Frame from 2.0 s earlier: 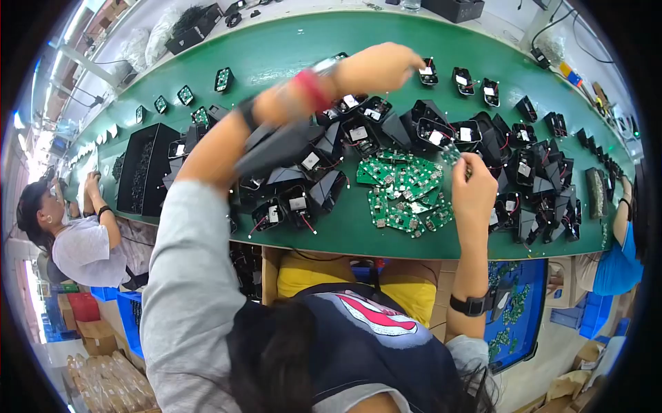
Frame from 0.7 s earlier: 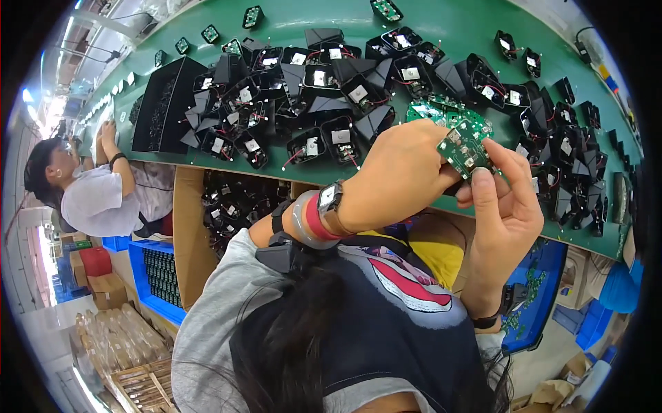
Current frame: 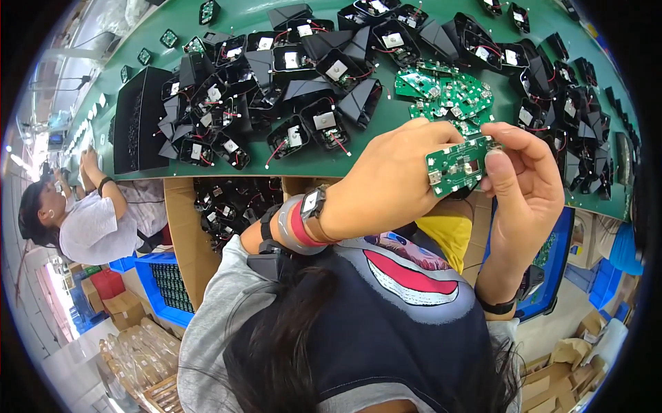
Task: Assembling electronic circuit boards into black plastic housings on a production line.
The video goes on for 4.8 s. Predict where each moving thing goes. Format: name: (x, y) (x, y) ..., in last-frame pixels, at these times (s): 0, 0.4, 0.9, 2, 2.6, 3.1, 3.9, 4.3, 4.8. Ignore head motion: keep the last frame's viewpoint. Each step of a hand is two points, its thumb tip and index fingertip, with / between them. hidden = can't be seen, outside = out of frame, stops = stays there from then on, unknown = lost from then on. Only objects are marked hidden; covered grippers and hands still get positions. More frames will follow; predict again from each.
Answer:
black plastic housing: (462, 192) (452, 188) (464, 191) (434, 160) (448, 207) (462, 204) (456, 166) (453, 168) (450, 176)
green circuit board: (460, 166) (492, 163) (452, 165) (457, 175) (473, 175) (517, 204) (470, 200) (464, 194) (462, 198)
left hand: (452, 173)/(465, 151) (458, 157)/(466, 153) (459, 178)/(469, 158) (459, 152)/(468, 140) (429, 187)/(466, 168) (464, 197)/(471, 201) (454, 199)/(460, 186) (448, 198)/(459, 187) (445, 207)/(454, 194)
right hand: (496, 155)/(503, 133) (524, 161)/(530, 142) (491, 159)/(492, 142) (492, 174)/(494, 157) (500, 168)/(501, 152) (533, 197)/(531, 172) (498, 183)/(500, 174) (491, 182)/(495, 171) (486, 183)/(489, 171)

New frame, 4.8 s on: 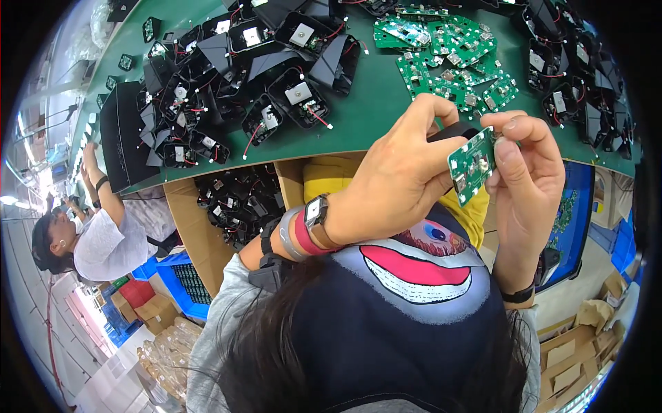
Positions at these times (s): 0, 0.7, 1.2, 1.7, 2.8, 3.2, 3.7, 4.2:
black plastic housing: (455, 136) (465, 143) (443, 153) (440, 153) (443, 115) (444, 144) (442, 141) (438, 132)
green circuit board: (473, 164) (467, 176) (468, 142) (465, 132) (467, 124) (468, 121) (478, 131) (470, 121)
left hand: (455, 175)/(463, 160) (457, 172)/(467, 165) (454, 163)/(461, 123) (444, 155)/(448, 110) (451, 167)/(447, 120) (447, 153)/(449, 114) (450, 158)/(446, 137) (443, 144)/(457, 72)
right hand: (501, 143)/(503, 128) (500, 152)/(501, 140) (476, 149)/(483, 128) (477, 150)/(481, 139) (478, 155)/(487, 130) (481, 137)/(480, 82) (483, 131)/(477, 94) (472, 125)/(475, 94)

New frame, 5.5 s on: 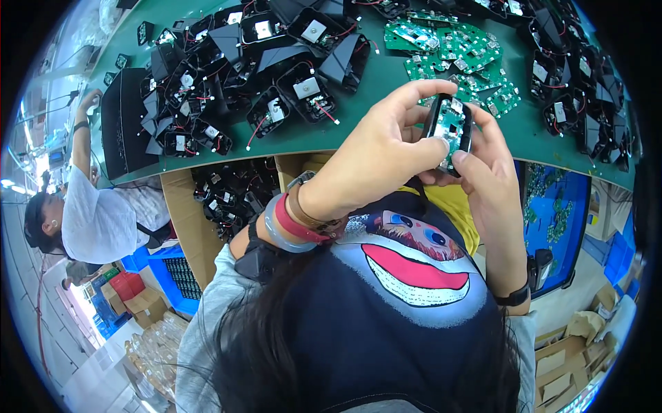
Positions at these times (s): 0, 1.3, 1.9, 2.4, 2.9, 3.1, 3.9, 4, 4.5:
black plastic housing: (446, 134) outside hidden hidden hidden hidden hidden hidden hidden
green circuit board: (449, 130) outside hidden hidden hidden hidden hidden hidden hidden
black plastic housing: hidden outside outside outside (424, 140) (430, 139) (439, 137) (449, 167) (461, 172)
green circuit board: hidden hidden (500, 104) (500, 104) (499, 110) (514, 109) (460, 108) (466, 115) (474, 122)
left hand: (446, 145)/(452, 93) outside outside unknown
right hand: (457, 152)/(455, 107) (523, 184)/(528, 164) (493, 121)/(523, 91) (512, 130)/(540, 104) (506, 122)/(510, 92) (521, 124)/(528, 109) (474, 128)/(480, 120) (470, 136)/(477, 127) (482, 135)/(487, 123)

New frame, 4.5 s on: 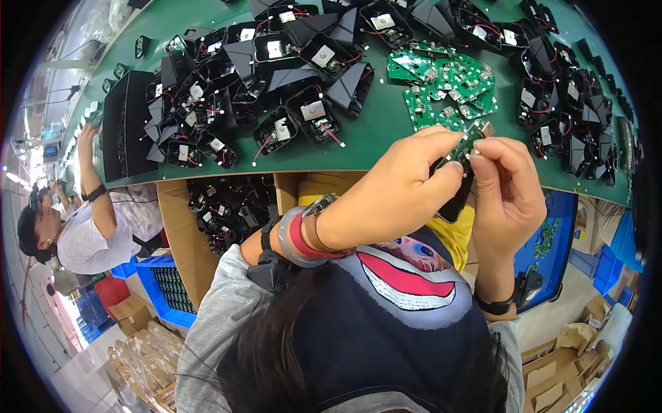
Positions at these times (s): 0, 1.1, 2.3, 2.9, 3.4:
black plastic housing: (454, 191) (459, 135) (447, 135) (443, 163) (438, 165)
green circuit board: (467, 146) (493, 140) (475, 143) (461, 143) (442, 154)
left hand: (455, 169)/(463, 162) (464, 184)/(473, 131) (453, 173)/(468, 142) (465, 172)/(457, 136) (438, 180)/(462, 111)
right hand: (474, 158)/(479, 147) (494, 167)/(494, 157) (486, 159)/(490, 141) (481, 137)/(481, 114) (457, 147)/(464, 131)

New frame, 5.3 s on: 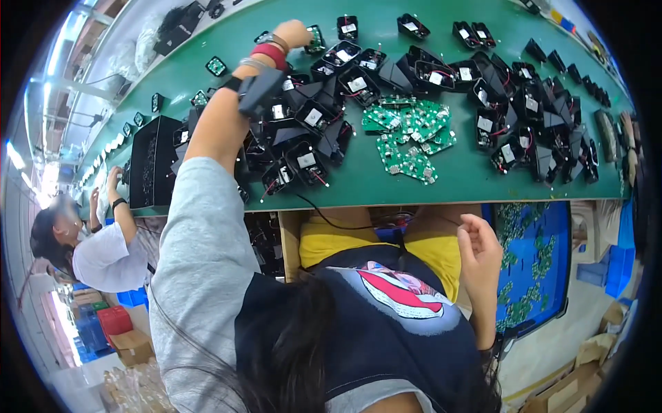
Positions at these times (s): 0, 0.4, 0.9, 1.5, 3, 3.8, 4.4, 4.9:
black plastic housing: (348, 28) (353, 34) (349, 61) (386, 144) (397, 162) (394, 181) (397, 190) (401, 186)
green circuit board: hidden hidden (432, 175) (468, 161) (422, 164) (406, 164) (413, 174) (415, 173)
left hand: (320, 33)/(309, 35) (362, 37)/(359, 26) (344, 35)/(371, 52) (389, 165)/(385, 112) (417, 177)/(421, 155) (412, 184)/(419, 142) (419, 202)/(420, 134) (420, 199)/(418, 133)
right hand: (465, 231)/(465, 219) (456, 235)/(458, 225) (423, 176)/(433, 161) (465, 165)/(472, 137) (425, 171)/(435, 156) (420, 166)/(423, 155) (429, 184)/(437, 145) (437, 181)/(440, 134)

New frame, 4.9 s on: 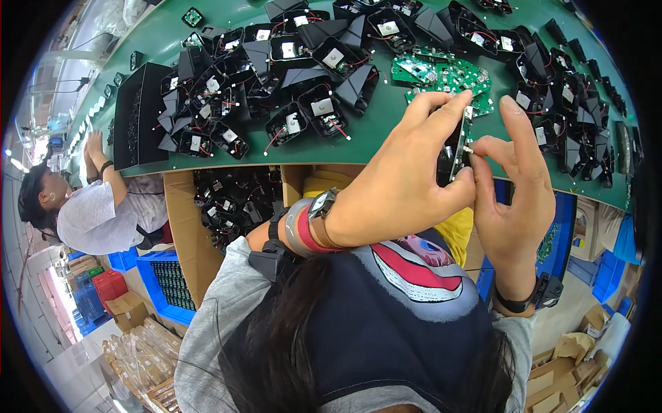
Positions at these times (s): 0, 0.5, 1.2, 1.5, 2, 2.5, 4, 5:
black plastic housing: (448, 157) (444, 134) (445, 170) (451, 157) (454, 159) (456, 149) (456, 150) outside
green circuit board: (462, 142) (459, 140) (468, 161) (469, 150) (472, 159) (467, 150) (452, 144) outside
left hand: (464, 174)/(468, 95) (457, 170)/(459, 100) (453, 194)/(484, 129) (464, 190)/(473, 135) (463, 189)/(473, 148) (469, 193)/(464, 146) (444, 157)/(464, 119) (380, 136)/(374, 101)
right hand: (483, 155)/(506, 106) (473, 153)/(471, 100) (471, 170)/(477, 112) (479, 159)/(490, 121) (487, 152)/(493, 130) (482, 138)/(477, 113) (467, 148)/(472, 123) outside

